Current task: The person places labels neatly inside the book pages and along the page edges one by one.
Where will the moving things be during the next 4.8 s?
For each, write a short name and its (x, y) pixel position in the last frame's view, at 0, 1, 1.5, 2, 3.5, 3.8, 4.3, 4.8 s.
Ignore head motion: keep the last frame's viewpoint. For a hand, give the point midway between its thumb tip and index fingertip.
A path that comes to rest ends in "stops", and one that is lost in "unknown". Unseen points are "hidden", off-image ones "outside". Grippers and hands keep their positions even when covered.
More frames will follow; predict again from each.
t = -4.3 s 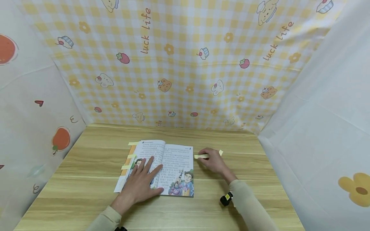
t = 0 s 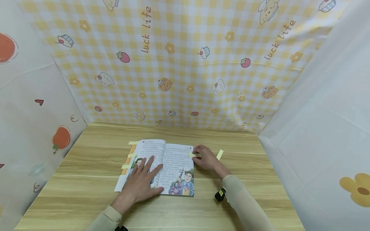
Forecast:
right hand: (190, 157) (190, 159) (188, 162) (187, 162) (186, 163) (186, 163) (188, 164) (190, 164)

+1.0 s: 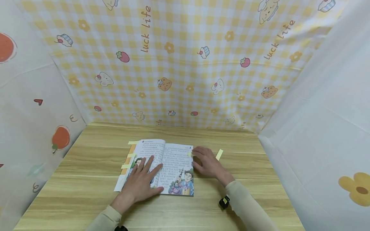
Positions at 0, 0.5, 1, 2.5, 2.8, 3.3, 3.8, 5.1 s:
right hand: (190, 159) (188, 162) (186, 162) (185, 163) (186, 163) (188, 163) (189, 164) (195, 166)

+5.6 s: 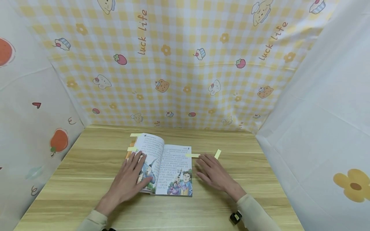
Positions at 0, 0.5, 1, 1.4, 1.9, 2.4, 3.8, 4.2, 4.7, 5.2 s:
illustrated paperback book: (160, 168) (160, 167) (161, 167) (160, 167) (160, 167) (160, 167) (159, 167) (163, 167) (172, 168) (173, 167)
left hand: (146, 167) (142, 165) (138, 162) (134, 160) (129, 158) (124, 160) (127, 155) (140, 158) (160, 164) (176, 176)

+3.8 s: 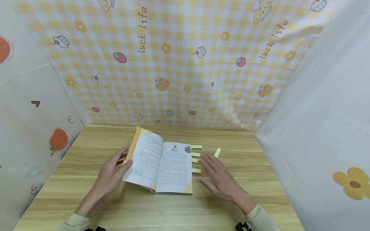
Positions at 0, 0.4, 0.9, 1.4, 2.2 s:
illustrated paperback book: (160, 166) (164, 165) (172, 167) stops
left hand: (127, 154) (141, 157) (160, 163) (177, 175) (177, 187)

